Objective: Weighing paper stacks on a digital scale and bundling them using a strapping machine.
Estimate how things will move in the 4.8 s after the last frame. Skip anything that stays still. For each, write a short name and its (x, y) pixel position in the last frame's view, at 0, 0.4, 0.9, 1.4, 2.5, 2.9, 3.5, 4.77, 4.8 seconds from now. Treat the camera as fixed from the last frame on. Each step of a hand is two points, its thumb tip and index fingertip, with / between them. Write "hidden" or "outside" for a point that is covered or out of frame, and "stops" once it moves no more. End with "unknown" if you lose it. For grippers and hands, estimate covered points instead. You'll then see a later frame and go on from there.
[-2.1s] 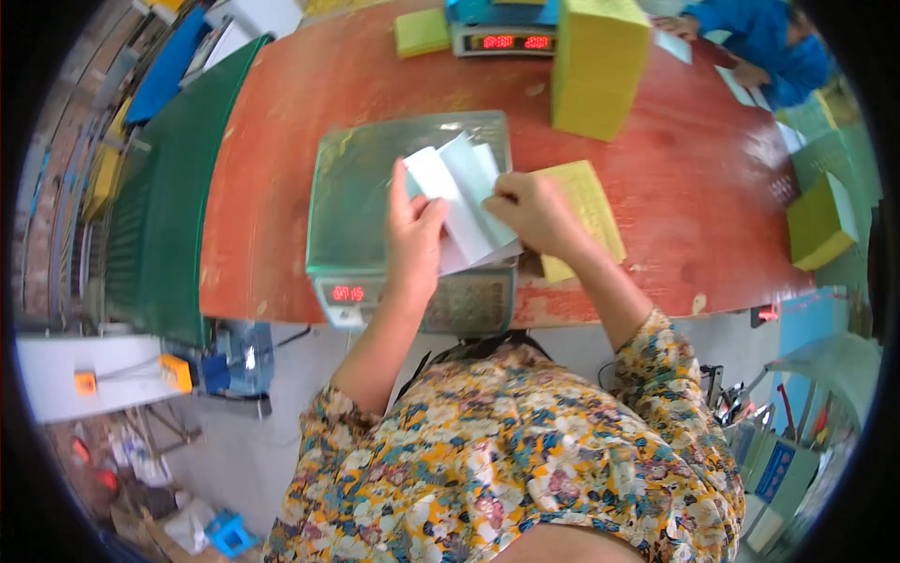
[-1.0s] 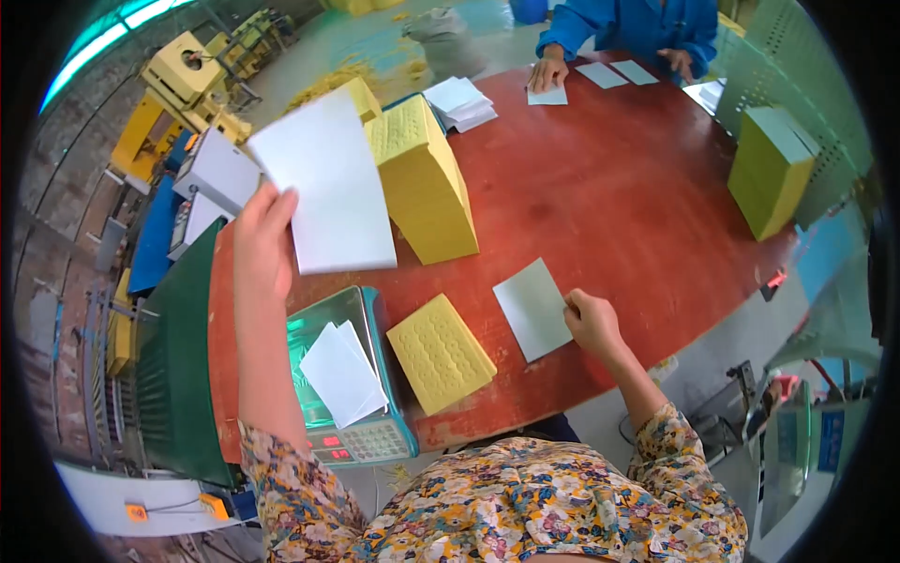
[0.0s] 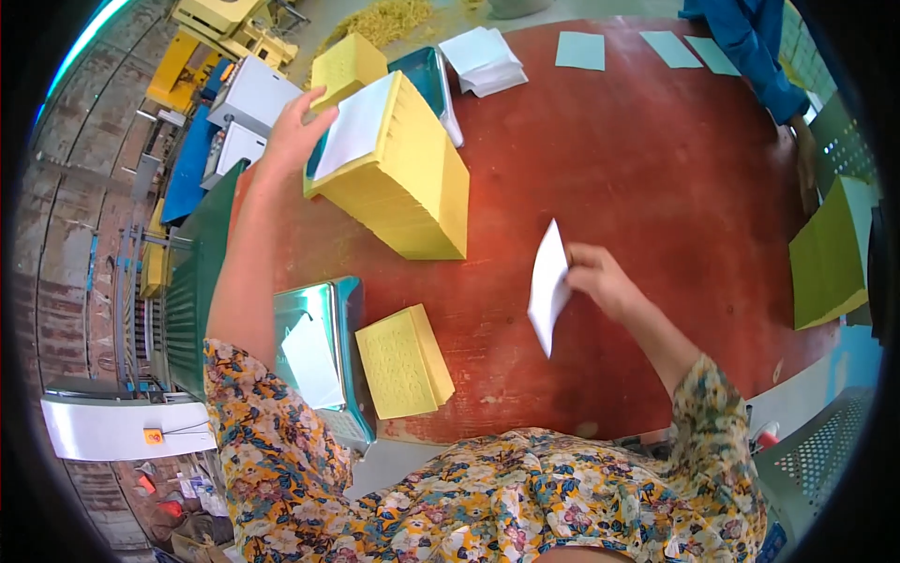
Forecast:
tall stack of yellow paper: (398, 176) (409, 179) (561, 341) (539, 472) (581, 456) (569, 450) (525, 467) (522, 459) (523, 459)
white paper sheet: (354, 127) (391, 134) (587, 288) (558, 481) hidden hidden hidden hidden hidden
pale blue-white paper sheet: (548, 287) (459, 190) (603, 336) (579, 474) (577, 521) (583, 524) (542, 522) (556, 507) (556, 508)
left hand: (335, 114)/(324, 94) (391, 134)/(382, 109) (597, 312)/(599, 227) (546, 494)/(599, 454) (545, 402)/(569, 381) (540, 390)/(554, 379) (519, 387)/(527, 397) (511, 373)/(523, 375) (512, 375)/(524, 376)
right hand: (567, 281)/(552, 275) (473, 180)/(454, 168) (610, 306)/(593, 283) (589, 472)/(589, 460) (584, 531)/(592, 518) (579, 519)/(580, 511) (544, 515)/(541, 514) stops

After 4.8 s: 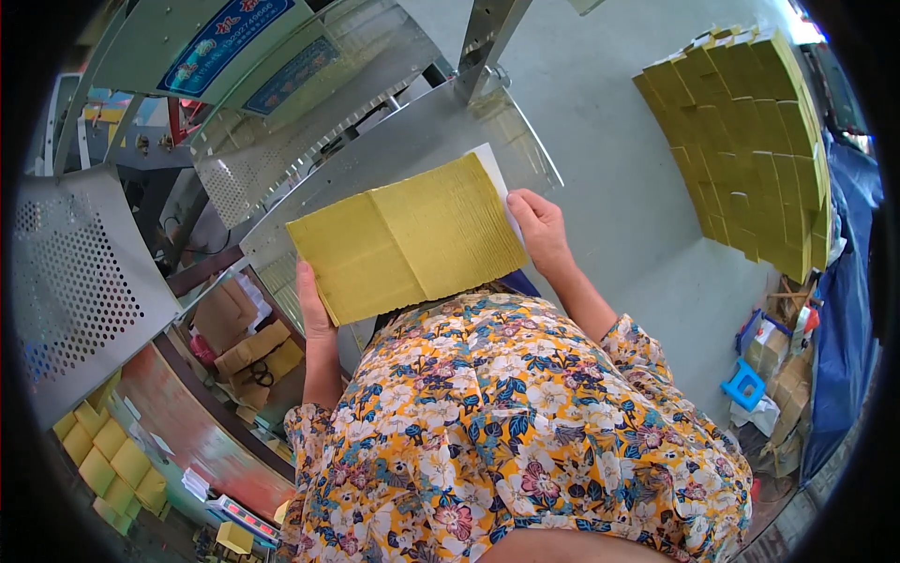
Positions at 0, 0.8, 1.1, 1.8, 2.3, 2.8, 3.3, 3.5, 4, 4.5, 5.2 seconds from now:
tall stack of yellow paper: (408, 239) (406, 237) (413, 234) (378, 161) (376, 150) (374, 153) (403, 130) (403, 127) (403, 124) (377, 188) (383, 181)
left hand: (301, 264)/(318, 243) (297, 257)/(318, 235) (317, 238)/(334, 230) (303, 237)/(312, 210) (286, 223)/(308, 188) (271, 237)/(298, 202) (341, 201)/(355, 185) (337, 198)/(356, 181) (312, 191)/(337, 157) (248, 223)/(300, 193) (279, 207)/(307, 196)
right hand: (510, 200)/(500, 202) (510, 202)/(504, 207) (508, 195)/(495, 190) (470, 126)/(456, 100) (466, 110)/(457, 90) (466, 110)/(455, 91) (493, 98)/(471, 91) (494, 99)/(478, 93) (494, 98)/(480, 92) (479, 118)/(486, 140) (473, 133)/(465, 134)

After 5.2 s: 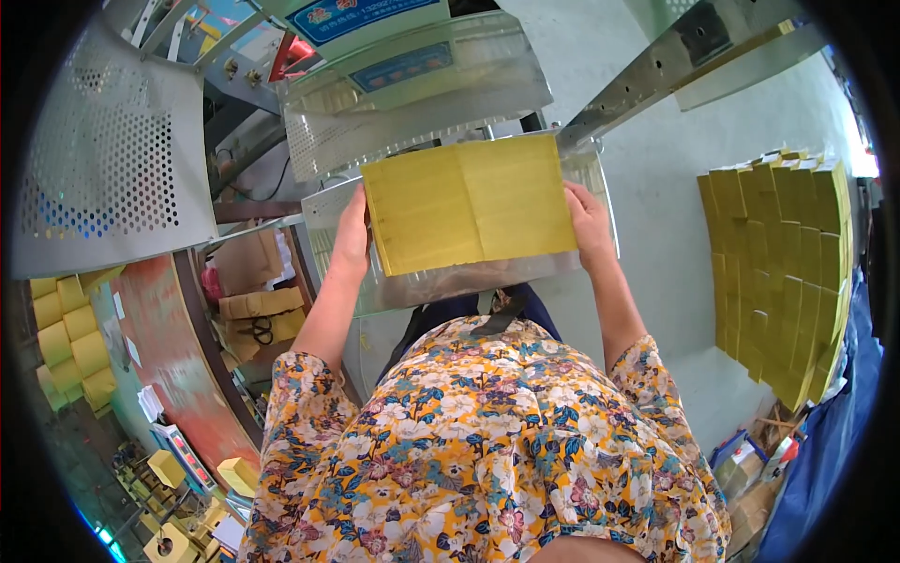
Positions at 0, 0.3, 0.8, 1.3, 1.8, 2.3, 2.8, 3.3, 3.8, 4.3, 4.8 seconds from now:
tall stack of yellow paper: (468, 203) (454, 205) (453, 205) (461, 164) (469, 128) (449, 132) (437, 130) (458, 125) (427, 129) (430, 230) (460, 238)
left hand: (361, 185)/(389, 188) (349, 198)/(381, 187) (351, 203)/(385, 190) (369, 166)/(400, 152) (399, 128)/(410, 115) (384, 140)/(393, 128) (370, 142)/(382, 134) (398, 133)/(418, 132) (368, 136)/(384, 129) (376, 245)/(377, 254) (365, 238)/(389, 231)
right hand: (563, 191)/(553, 189) (550, 186)/(539, 170) (547, 184)/(528, 166) (555, 141)/(534, 122) (552, 101)/(533, 91) (531, 102)/(513, 91) (508, 102)/(497, 89) (528, 103)/(510, 104) (493, 108)/(486, 101) (487, 214)/(492, 191) (542, 190)/(525, 199)

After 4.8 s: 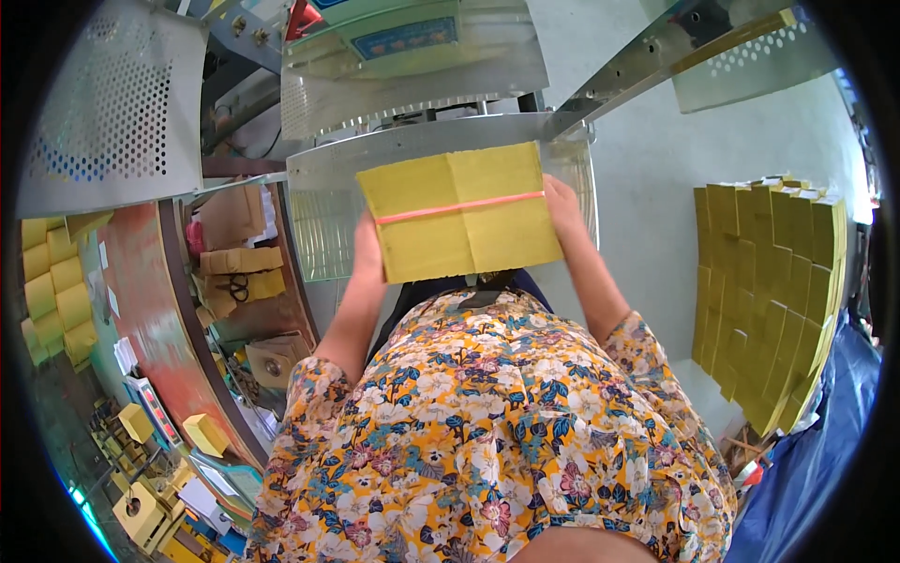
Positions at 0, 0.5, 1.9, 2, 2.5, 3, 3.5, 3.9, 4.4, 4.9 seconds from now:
tall stack of yellow paper: (461, 211) (471, 207) (481, 184) (504, 198) (661, 314) (731, 383) (768, 393) (786, 379) (789, 365) (788, 364)
left hand: (365, 200)/(390, 197) (386, 185)/(401, 191) (536, 175)/(536, 139) (552, 185)/(553, 150) unknown
right hand: (548, 175)/(530, 182) (556, 188)/(546, 186) (558, 171)/(541, 154) (579, 197)/(574, 175) (681, 336)/(673, 321) (709, 395)/(705, 384) (752, 413)/(747, 405) (778, 396)/(768, 390) (777, 386)/(769, 382) (776, 384)/(774, 379)

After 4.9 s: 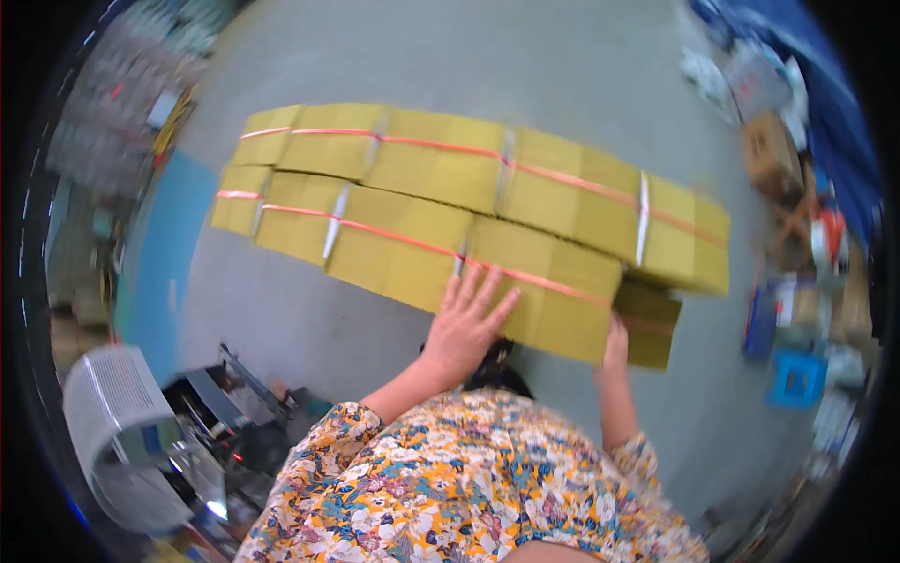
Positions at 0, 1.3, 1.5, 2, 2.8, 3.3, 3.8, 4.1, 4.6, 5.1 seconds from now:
left hand: (493, 328)/(518, 291) (318, 524)/(312, 522) (316, 543)/(316, 544) outside outside outside (278, 554)/(270, 545) (256, 519)/(246, 506) (226, 459)/(214, 449) (226, 467)/(216, 456)
right hand: (601, 316)/(600, 304) (294, 486)/(298, 488) (282, 508)/(287, 509) (302, 562)/(307, 562) outside (298, 552)/(301, 550) (347, 510)/(350, 508) (343, 488)/(347, 488) (309, 454)/(311, 449) (266, 419)/(263, 408)

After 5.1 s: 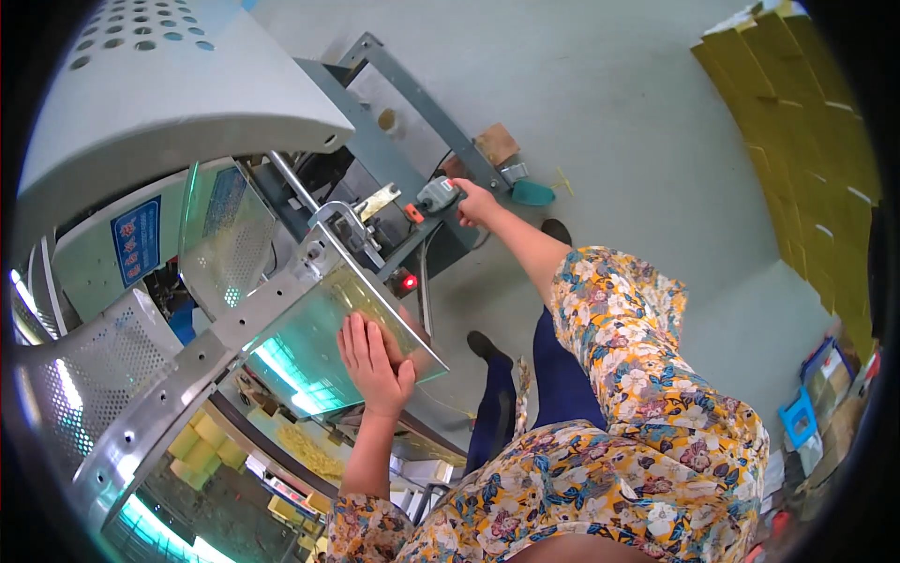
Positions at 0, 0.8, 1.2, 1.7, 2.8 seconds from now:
left hand: (407, 356)/(370, 322) (449, 338)/(413, 314) (558, 437)/(555, 423) (611, 402)/(614, 383) (742, 428)/(738, 412)
right hand: (463, 210)/(452, 184) (601, 274)/(603, 274) (513, 374)/(513, 365) (492, 406)/(498, 399) (713, 416)/(713, 408)

